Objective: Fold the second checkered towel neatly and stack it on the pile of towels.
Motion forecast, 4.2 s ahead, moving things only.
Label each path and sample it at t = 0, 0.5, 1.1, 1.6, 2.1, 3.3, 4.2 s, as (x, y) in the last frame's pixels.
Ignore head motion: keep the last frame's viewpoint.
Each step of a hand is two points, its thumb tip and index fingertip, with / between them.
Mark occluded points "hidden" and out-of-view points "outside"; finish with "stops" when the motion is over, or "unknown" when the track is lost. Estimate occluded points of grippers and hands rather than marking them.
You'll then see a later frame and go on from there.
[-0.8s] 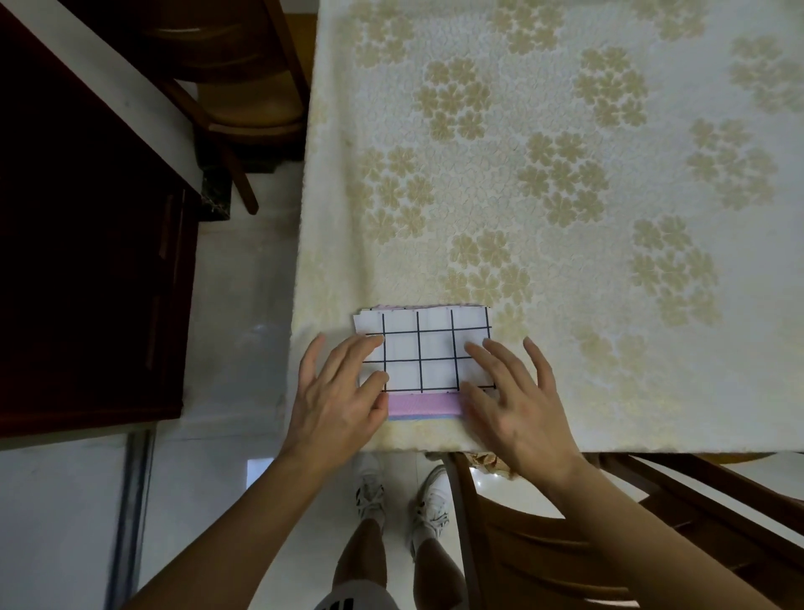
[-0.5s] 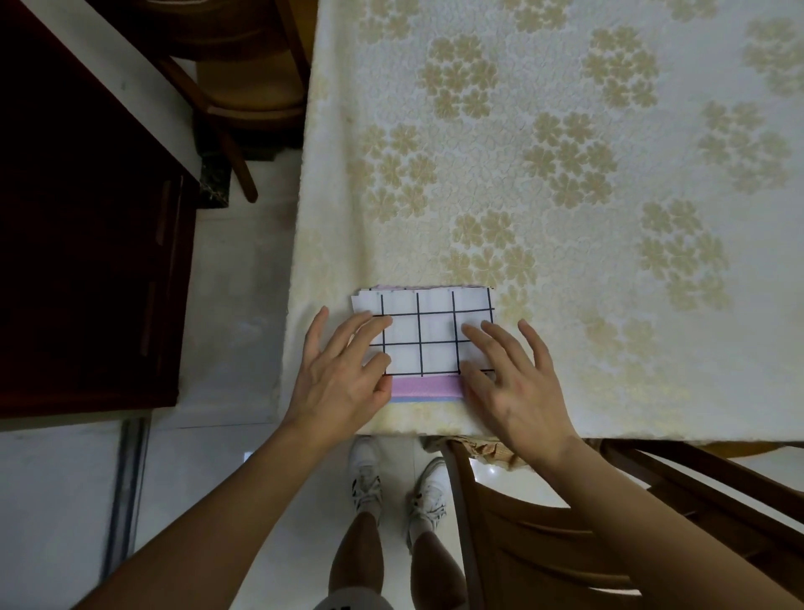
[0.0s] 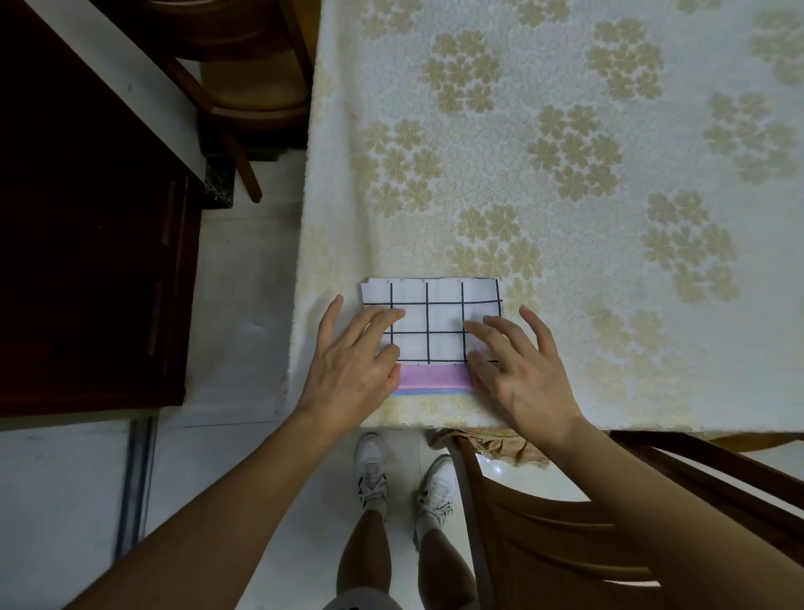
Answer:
white checkered towel: (432, 321) (432, 333) (435, 342) (434, 340) (435, 348) stops
left hand: (390, 358)/(380, 363) (389, 369)/(381, 380) (388, 381)/(386, 388) (387, 379)/(381, 391) (394, 388)/(388, 394) (427, 362)/(412, 311) (425, 363)/(406, 307)
right hand: (485, 360)/(487, 359) (482, 370)/(490, 369) (486, 381)/(489, 376) (487, 373)/(488, 373) (475, 388)/(485, 381) (441, 358)/(460, 306) (441, 354)/(469, 298)

